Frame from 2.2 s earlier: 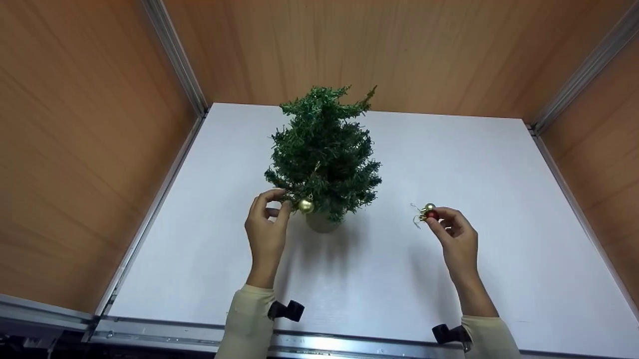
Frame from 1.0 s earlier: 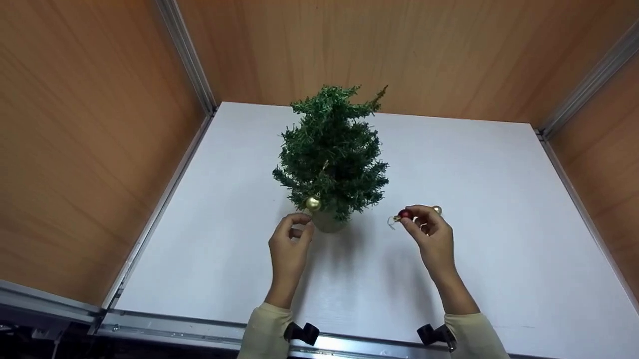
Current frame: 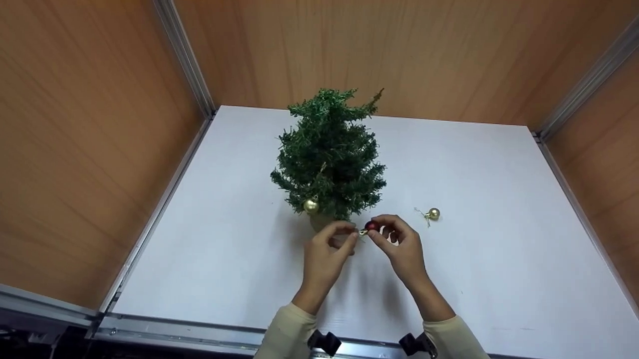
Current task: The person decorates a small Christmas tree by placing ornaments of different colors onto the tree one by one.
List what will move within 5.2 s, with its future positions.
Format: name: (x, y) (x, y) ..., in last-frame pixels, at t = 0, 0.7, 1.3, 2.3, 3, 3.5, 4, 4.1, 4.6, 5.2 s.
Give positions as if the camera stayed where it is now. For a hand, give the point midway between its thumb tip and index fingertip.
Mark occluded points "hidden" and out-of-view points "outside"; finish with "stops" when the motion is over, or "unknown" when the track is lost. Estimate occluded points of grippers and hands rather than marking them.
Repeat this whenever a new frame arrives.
red ball ornament: (371, 227) (369, 231) (357, 242) (346, 248) (346, 239) (345, 237) (347, 241) (346, 242) (343, 240) (345, 233)
left hand: (353, 231) (350, 231) (349, 231) (343, 229) (334, 224) (334, 220) (334, 221) (333, 222) (332, 224) (327, 226)
right hand: (365, 226) (364, 231) (351, 240) (340, 234) (341, 222) (341, 218) (341, 219) (341, 220) (339, 224) (345, 221)

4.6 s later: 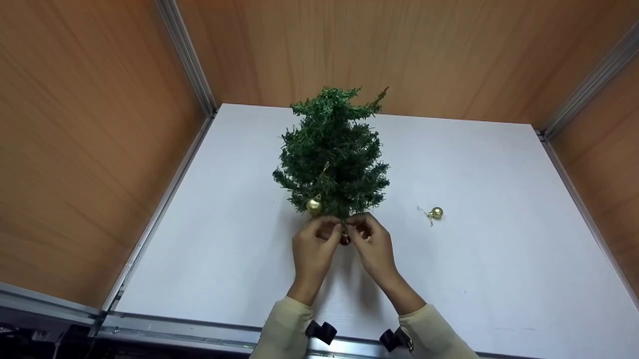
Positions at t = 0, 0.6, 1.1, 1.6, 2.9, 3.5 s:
left hand: (335, 223) (329, 225) (294, 211) (291, 202) stops
right hand: (342, 224) (348, 221) (378, 207) (435, 201) (434, 209) (432, 211)

